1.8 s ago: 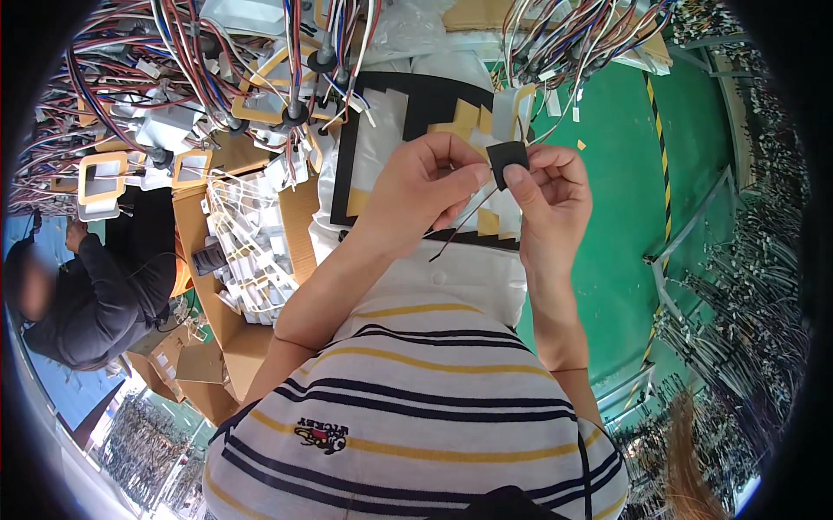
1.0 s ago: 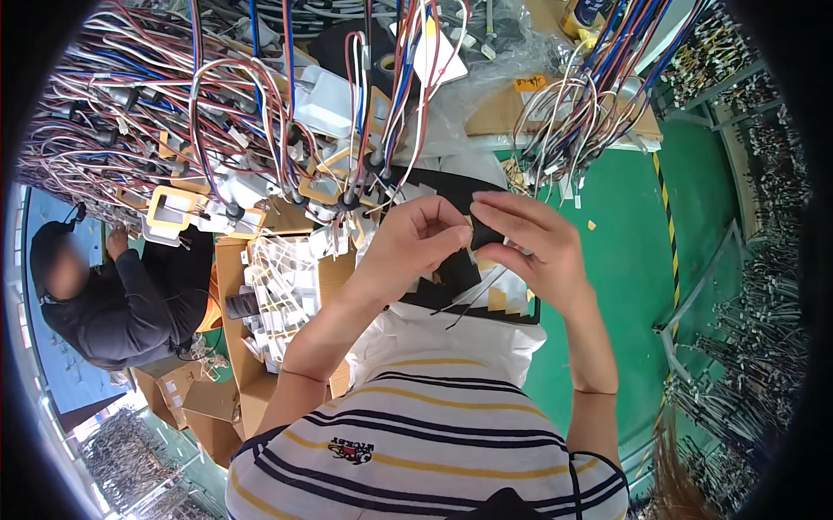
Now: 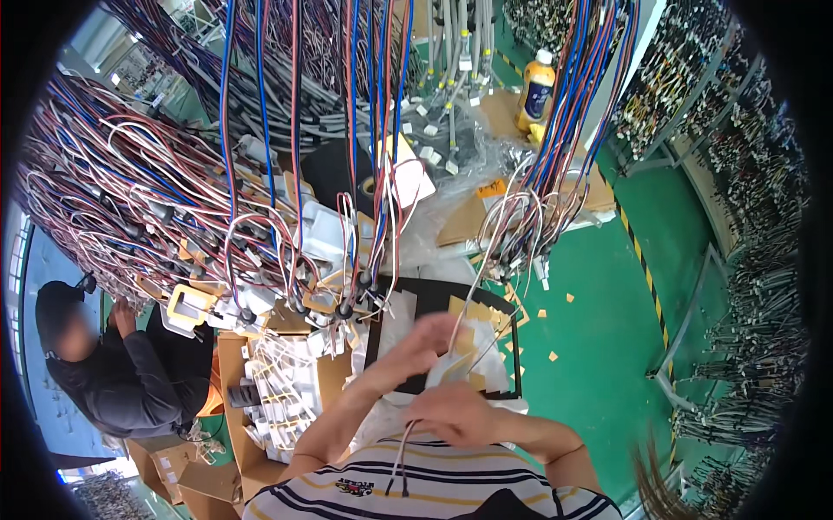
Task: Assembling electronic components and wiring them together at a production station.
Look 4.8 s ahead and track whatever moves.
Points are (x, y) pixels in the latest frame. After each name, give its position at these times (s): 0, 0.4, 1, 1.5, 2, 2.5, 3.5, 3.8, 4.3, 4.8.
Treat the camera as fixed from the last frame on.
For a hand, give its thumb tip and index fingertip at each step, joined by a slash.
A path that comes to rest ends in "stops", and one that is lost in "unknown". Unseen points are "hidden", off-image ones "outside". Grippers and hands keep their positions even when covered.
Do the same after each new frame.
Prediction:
white plastic housing with yellow rim: (452, 368) (426, 362) (426, 390) (418, 393) (426, 404) (432, 421) (441, 429) (444, 415) (444, 420) (453, 432)
wire harness with red and white lead: (459, 325) (449, 314) (453, 329) (488, 334) (480, 357) (493, 376) (495, 394) (506, 370) (493, 379) (516, 392)
black foam pad: (436, 362) (430, 384) (421, 415) hidden hidden hidden hidden hidden hidden hidden
left hand: (431, 352)/(453, 328) (436, 373)/(455, 356) (441, 369)/(455, 376) (433, 396)/(443, 383) (436, 413)/(449, 390) (441, 440)/(452, 410) (445, 433)/(455, 415) (452, 416)/(456, 396) (451, 420)/(462, 397) (459, 432)/(466, 423)
right hand: (417, 421)/(407, 414) (385, 429)/(386, 411) (449, 338)/(446, 344) (498, 324)/(482, 333) (444, 381)/(435, 376) (465, 387)/(452, 390) (451, 413)/(449, 404) (458, 391)/(464, 387) (456, 405)/(452, 393) (463, 420)/(456, 409)

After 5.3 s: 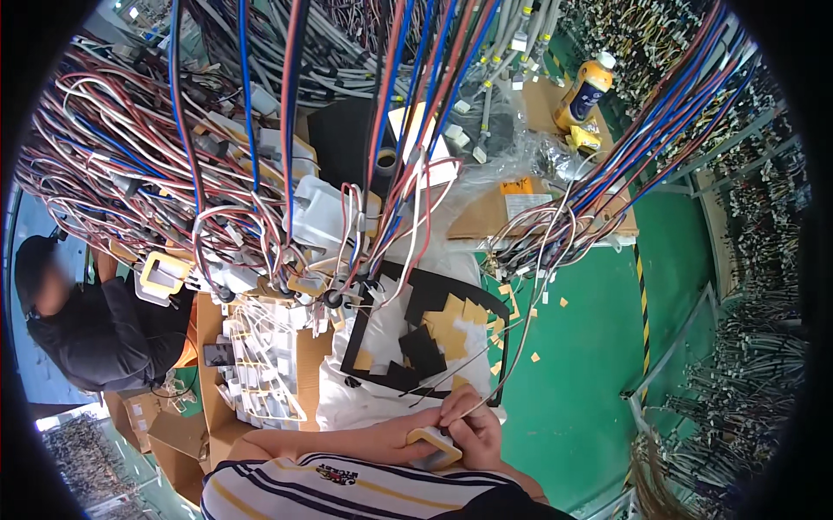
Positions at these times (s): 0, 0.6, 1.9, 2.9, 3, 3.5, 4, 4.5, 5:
white plastic housing with yellow rim: (433, 447) (431, 446) (437, 401) (473, 321) (472, 322) (477, 327) (463, 289) (468, 294) (458, 342)
wire harness with red and white lead: (495, 393) (495, 396) (488, 365) (471, 264) (467, 266) (472, 274) (450, 233) (456, 237) (463, 281)
left hand: (440, 450)/(453, 433) (437, 454)/(461, 422) (444, 417)/(438, 392) (480, 344)/(478, 293) (476, 346)/(472, 299) (475, 339)/(487, 308) (456, 275)/(468, 255) (468, 275)/(472, 262) (457, 343)/(464, 320)
right hand: (446, 426)/(442, 425) (453, 445)/(439, 432) (454, 401)/(448, 391) (464, 331)/(486, 317) (467, 332)/(491, 322) (473, 346)/(483, 334) (470, 342)/(484, 337) (477, 338)/(470, 337) (457, 370)/(452, 369)

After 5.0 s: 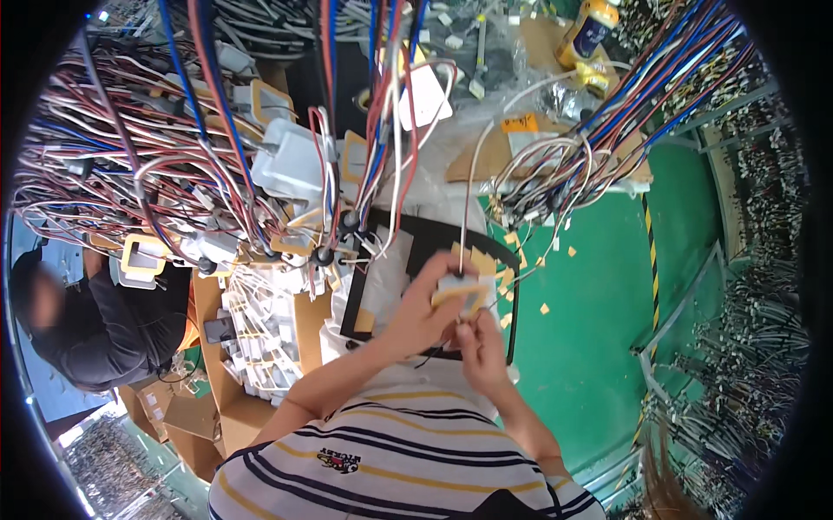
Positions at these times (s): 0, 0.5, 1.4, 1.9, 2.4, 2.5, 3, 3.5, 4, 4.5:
white plastic housing with yellow rim: (462, 295) (471, 344) (464, 323) (451, 324) (444, 325) (445, 316) (432, 301) (439, 311) (376, 378) (422, 439)
wire harness with red and white lead: (465, 227) (492, 290) (470, 258) (462, 260) (476, 258) (462, 253) (423, 234) (435, 240) (469, 330) (409, 256)
black foam pad: hidden hidden hidden hidden (451, 312) (447, 300) (429, 280) (438, 292) hidden hidden
left hand: (461, 296)/(468, 270) (464, 355)/(482, 331) (464, 334)/(472, 306) (457, 320)/(465, 299) (436, 327)/(467, 295) (444, 315)/(463, 279) (432, 286)/(442, 265) (437, 297)/(450, 274) (372, 408)/(393, 370) (445, 225)/(443, 204)
right hand: (463, 326)/(457, 325) (448, 363)/(439, 351) (448, 362)/(446, 362) (457, 354)/(453, 348) (467, 282)/(454, 287) (483, 252)/(467, 261) (442, 353)/(435, 342) (443, 364)/(437, 354) (528, 350)/(469, 291) (470, 273)/(450, 284)

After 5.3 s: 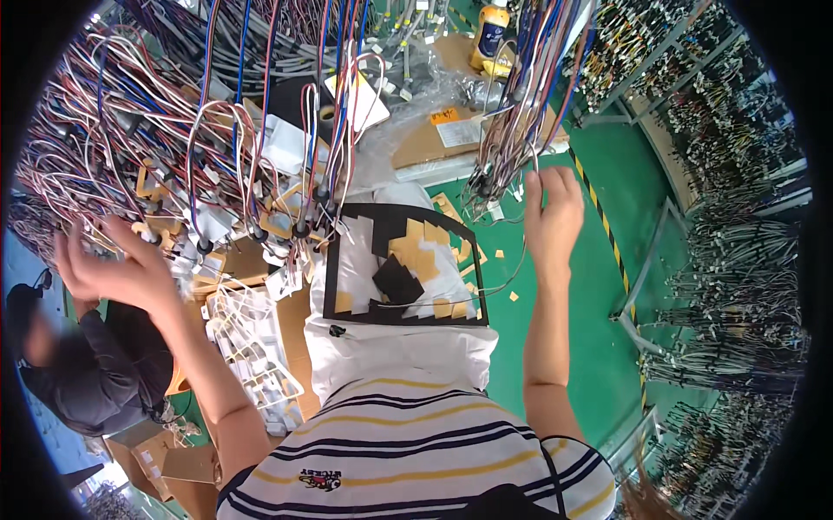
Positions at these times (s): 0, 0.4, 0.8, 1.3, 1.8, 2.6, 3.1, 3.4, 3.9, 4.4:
white plastic housing with yellow rim: hidden hidden hidden hidden hidden (302, 336) (382, 281) stops
wire harness with red and white lead: (519, 264) (481, 264) (442, 290) (443, 301) (449, 305) (510, 256) (495, 222) (489, 215) (492, 228) (500, 224)
left hand: (108, 209)/(76, 220) (476, 264)/(491, 252) (378, 337)/(378, 329) (335, 373)/(330, 370) (283, 373)/(273, 379) (287, 342)/(300, 316) (363, 270)/(392, 269) (372, 281)/(388, 268) (371, 287)/(391, 273) (388, 307)/(394, 275)
right hand: (538, 171)/(544, 177) (478, 203)/(483, 222) (533, 179)/(563, 154) (393, 333)/(387, 337) (395, 333)/(389, 336) (432, 288)/(430, 273) (426, 277)/(426, 261) (431, 274)/(423, 266) (429, 283)/(422, 268) (432, 278)/(432, 271)

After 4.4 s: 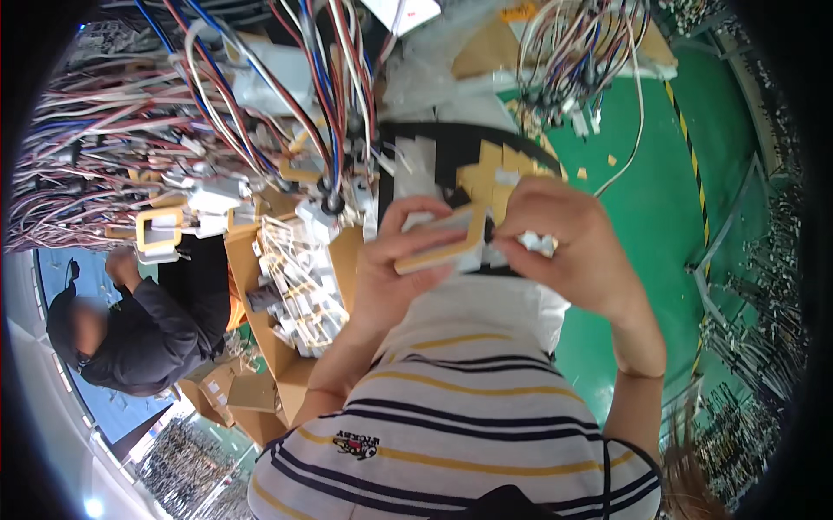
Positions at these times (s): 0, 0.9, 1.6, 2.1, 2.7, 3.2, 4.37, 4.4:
white plastic housing with yellow rim: (445, 243) (485, 229) (533, 198) hidden hidden hidden hidden hidden
wire harness with red and white lead: (607, 186) (602, 194) (575, 136) (514, 171) (525, 178) (542, 192) (522, 173) (522, 173)
left hand: (450, 274)/(460, 235) (491, 243)/(502, 224) (516, 216)/(518, 205) (488, 163)/(503, 166) (497, 167)/(514, 174) (434, 144)/(536, 167) (450, 163)/(519, 161) (462, 165)/(518, 160)
right hand: (509, 245)/(510, 239) (531, 223)/(525, 214) (519, 228)/(535, 163) (531, 173)/(530, 168) (536, 181)/(536, 178) (521, 204)/(520, 199) (504, 180)/(507, 174) (504, 175)/(507, 169)

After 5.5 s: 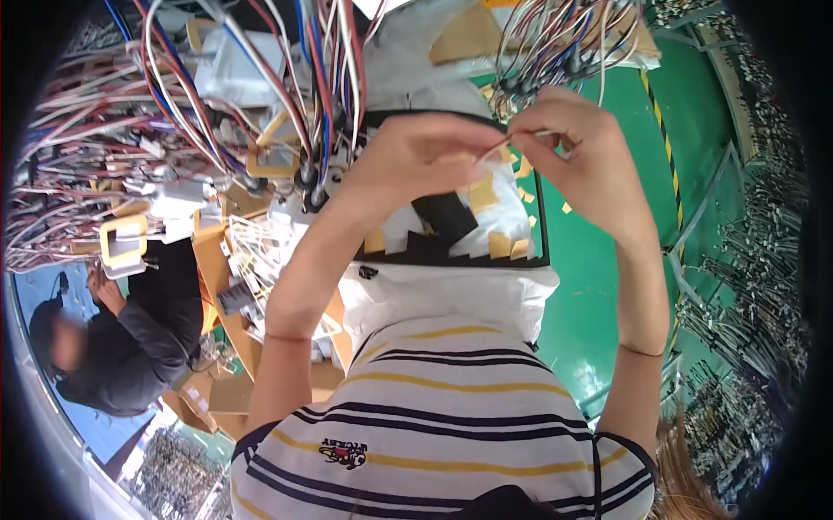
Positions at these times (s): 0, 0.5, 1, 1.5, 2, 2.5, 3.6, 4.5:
white plastic housing with yellow rim: hidden (534, 117) (564, 116) (554, 123) (552, 122) (550, 121) (528, 154) (521, 165)
wire harness with red and white lead: (501, 144) (463, 137) (487, 156) (464, 153) (465, 150) (466, 148) (489, 205) (490, 234)
black foam pad: hidden hidden hidden (475, 202) (467, 207) (475, 206) (515, 235) (504, 232)
left hand: (487, 173)/(496, 141) (449, 146)/(454, 149) (479, 161)/(481, 163) (459, 147)/(468, 155) unknown
right hand: (527, 140)/(521, 131) (478, 229)/(483, 216) (500, 205)/(507, 198) (492, 207)/(494, 202) (489, 222)/(493, 217) (479, 221)/(490, 205) (526, 235)/(521, 213) (508, 220)/(506, 202)

